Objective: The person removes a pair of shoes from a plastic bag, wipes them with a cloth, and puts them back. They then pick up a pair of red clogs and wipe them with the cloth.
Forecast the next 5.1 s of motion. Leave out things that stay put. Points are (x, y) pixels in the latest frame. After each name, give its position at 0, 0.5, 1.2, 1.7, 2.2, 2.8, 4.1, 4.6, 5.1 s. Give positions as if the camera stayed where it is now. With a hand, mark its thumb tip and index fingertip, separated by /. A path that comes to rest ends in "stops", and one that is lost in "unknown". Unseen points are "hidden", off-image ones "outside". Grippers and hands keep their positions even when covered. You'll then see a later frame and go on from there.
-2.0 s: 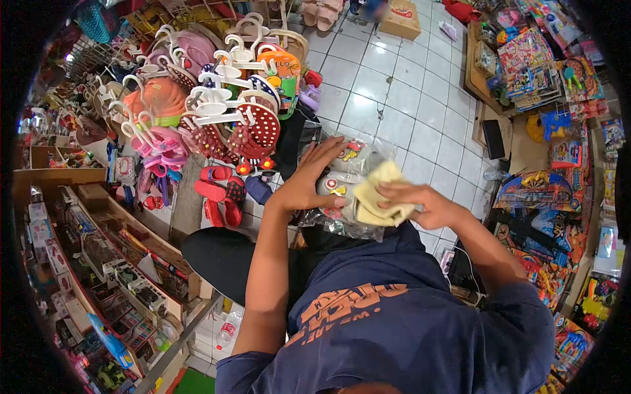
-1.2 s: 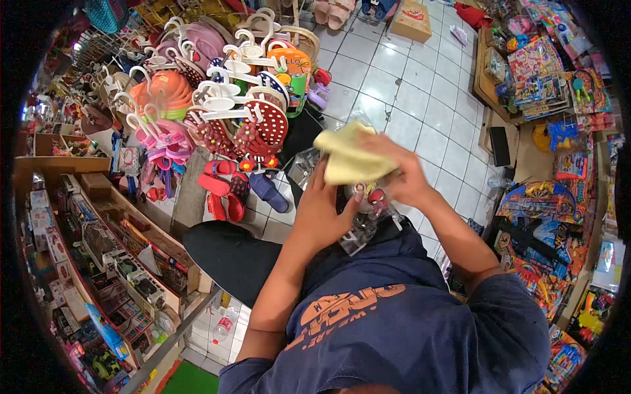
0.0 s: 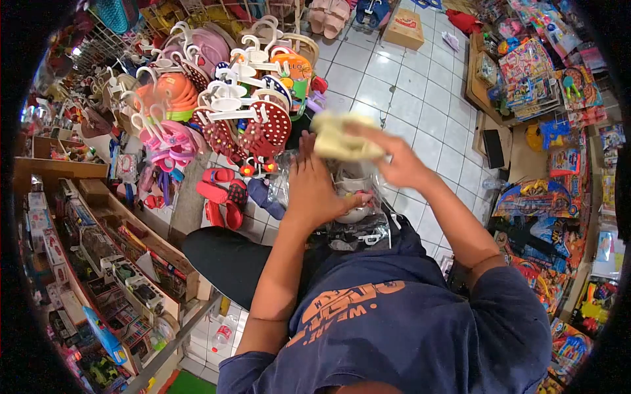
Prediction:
pale yellow cloth: (345, 138) (408, 151) (387, 201) (354, 150) (373, 176) (374, 152) (277, 74) (160, 207) (183, 241)
grey clogs in clear plastic bag: (343, 195) (339, 197) (340, 195) (341, 195) (336, 194) (338, 181) (233, 225) (204, 225) (186, 200)
left hand: (365, 198)/(313, 137) (349, 221)/(354, 158) (344, 212)/(348, 156) (348, 213)/(346, 155) (348, 210)/(332, 151) (353, 193)/(319, 147) (196, 235)/(230, 198) (170, 239)/(167, 205) (175, 235)/(191, 199)
right hand: (373, 157)/(352, 140) (416, 167)/(406, 153) (408, 205)/(386, 196) (397, 164)/(359, 138) (397, 190)/(372, 182) (367, 173)/(368, 153) (299, 41)/(285, 46) (200, 230)/(158, 224) (232, 260)/(182, 264)

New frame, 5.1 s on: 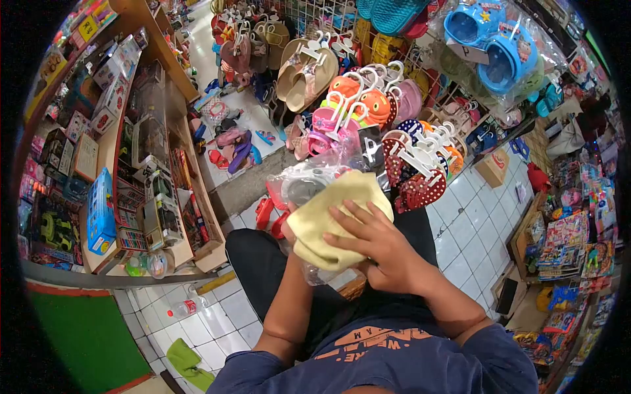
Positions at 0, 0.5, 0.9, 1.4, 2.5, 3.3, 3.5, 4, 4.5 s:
pale yellow cloth: (335, 219) (465, 163) (315, 194) (317, 221) (389, 198) (287, 189) (301, 186) (323, 214) (324, 195)
grey clogs in clear plastic bag: (320, 189) (308, 197) (309, 209) (325, 194) (413, 175) (334, 226) (331, 246) (367, 220) (384, 214)
left hand: (285, 206)/(322, 191) (254, 189)/(287, 162) (255, 205)/(289, 178) (278, 205)/(304, 190) (406, 243)/(361, 170) (303, 226)/(318, 201) (296, 206)/(312, 181) (291, 195)/(322, 185) (304, 193)/(322, 177)
right hand: (362, 260)/(327, 235) (470, 206)/(466, 178) (319, 239)/(304, 201) (364, 213)/(364, 173) (431, 206)/(417, 183) (365, 268)/(335, 239) (369, 277)/(341, 248) (436, 184)/(408, 179) (440, 190)/(418, 189)

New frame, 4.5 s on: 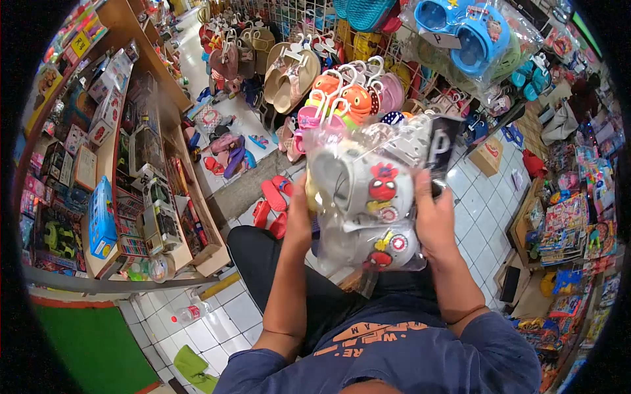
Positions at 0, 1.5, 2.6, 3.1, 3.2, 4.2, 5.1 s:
pale yellow cloth: (312, 189) (276, 174) (303, 183) (293, 172) (288, 175) (289, 171) (261, 224)
grey clogs in clear plastic bag: (369, 202) (291, 224) (297, 220) (297, 216) (297, 218) (285, 211) (306, 231)
left hand: (291, 188)/(309, 173) (254, 188)/(276, 170) (273, 185)/(289, 187) (275, 183)/(291, 175) (273, 187)/(286, 176) (240, 192)/(261, 180) (243, 226)/(261, 199)
right hand: (419, 173)/(399, 175) (283, 233)/(284, 165) (315, 224)/(304, 175) (302, 203)/(293, 167) (300, 209)/(286, 173) (315, 217)/(299, 177) (333, 181)/(311, 187)

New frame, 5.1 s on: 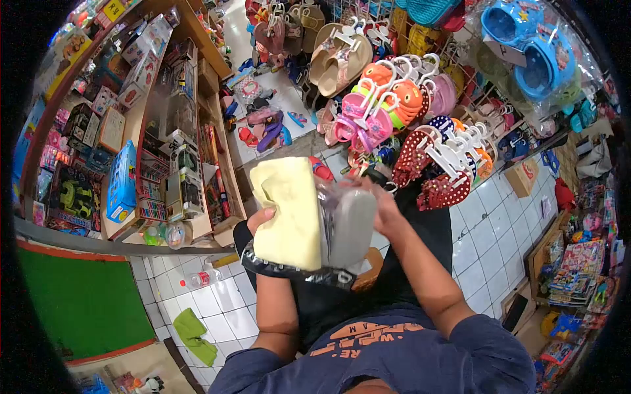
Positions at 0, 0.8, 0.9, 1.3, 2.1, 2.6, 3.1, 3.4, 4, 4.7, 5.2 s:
pale yellow cloth: (288, 212) (331, 171) (333, 172) (338, 175) (360, 197) (347, 182) (340, 201) (353, 214) (348, 191) (333, 242) (329, 205)
grey clogs in clear plastic bag: (333, 225) (349, 213) (349, 220) (352, 222) (346, 211) (348, 218) (345, 195) (341, 185) (344, 230) (339, 207) (346, 222)
left hand: (269, 211)/(292, 185) (350, 209)/(323, 170) (350, 204)/(320, 170) (343, 206)/(338, 175) (354, 233)/(368, 198) (336, 225)/(350, 192) (340, 229)/(334, 197) (349, 241)/(368, 210) (324, 213)/(350, 187) (310, 256)/(329, 242) (324, 232)/(343, 203)
right hand: (370, 177)/(345, 179) (376, 180)/(346, 183) (372, 181)/(343, 186) (368, 188)/(343, 187) (372, 183)/(344, 183) (365, 182)/(336, 185) (358, 187)/(346, 176) (370, 190)/(346, 187) (355, 187)/(329, 191) (367, 179)/(335, 188) (363, 190)/(336, 193)

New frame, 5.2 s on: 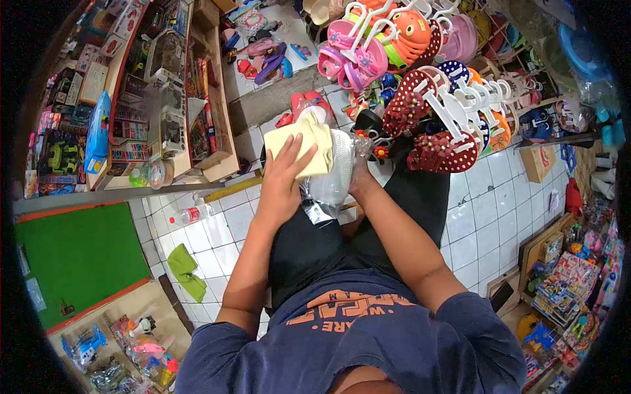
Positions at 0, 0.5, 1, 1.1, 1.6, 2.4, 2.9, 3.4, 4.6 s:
pale yellow cloth: (302, 148) (292, 145) (292, 169) (279, 148) (309, 176) (267, 141) (318, 103) (269, 117) (295, 160)
grey clogs in clear plastic bag: (328, 167) (326, 167) (338, 144) (332, 146) (336, 142) (333, 139) (340, 145) (318, 141) (328, 162)
left hand: (295, 177)/(317, 147) (283, 179)/(301, 146) (273, 190)/(284, 164) (268, 176)/(275, 144) (281, 199)/(298, 173) (252, 136)/(259, 129) (316, 140)/(315, 103) (272, 151)/(269, 118) (303, 154)/(312, 146)
right hand: (352, 134)/(320, 133) (341, 130)/(314, 126) (356, 128)/(345, 121) (353, 130)/(336, 124) (362, 128)/(334, 124) (355, 137)/(339, 119) (350, 151)/(336, 132) (336, 143)/(326, 125) (341, 171)/(341, 122)

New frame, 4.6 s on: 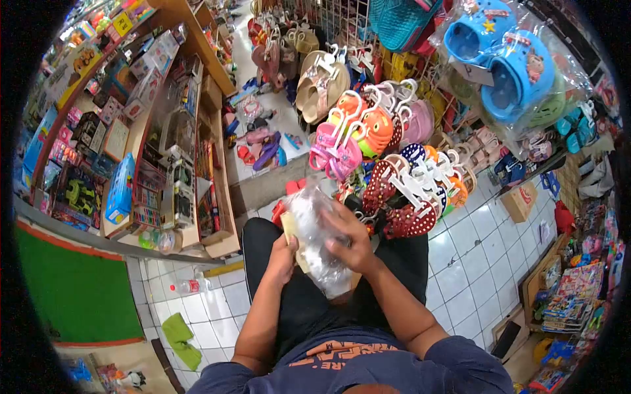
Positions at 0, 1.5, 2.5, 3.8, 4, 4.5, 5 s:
pale yellow cloth: (293, 238) (451, 259) (413, 279) (397, 289) (392, 289) (424, 319) (423, 302)
grey clogs in clear plastic bag: (319, 238) (422, 289) (401, 289) (411, 287) (414, 285) (404, 288) (401, 294)
left hand: (299, 234)/(306, 227) (403, 254)/(414, 256) (395, 254)/(405, 255) (392, 255)/(403, 264) (393, 253)/(402, 266) (392, 266)/(401, 247) (398, 276)/(407, 251)
right hand: (330, 243)/(328, 206) (461, 292)/(446, 285) (421, 308)/(414, 278) (386, 313)/(395, 277) (384, 310)/(388, 279) (420, 330)/(426, 306) (417, 318)/(425, 297)

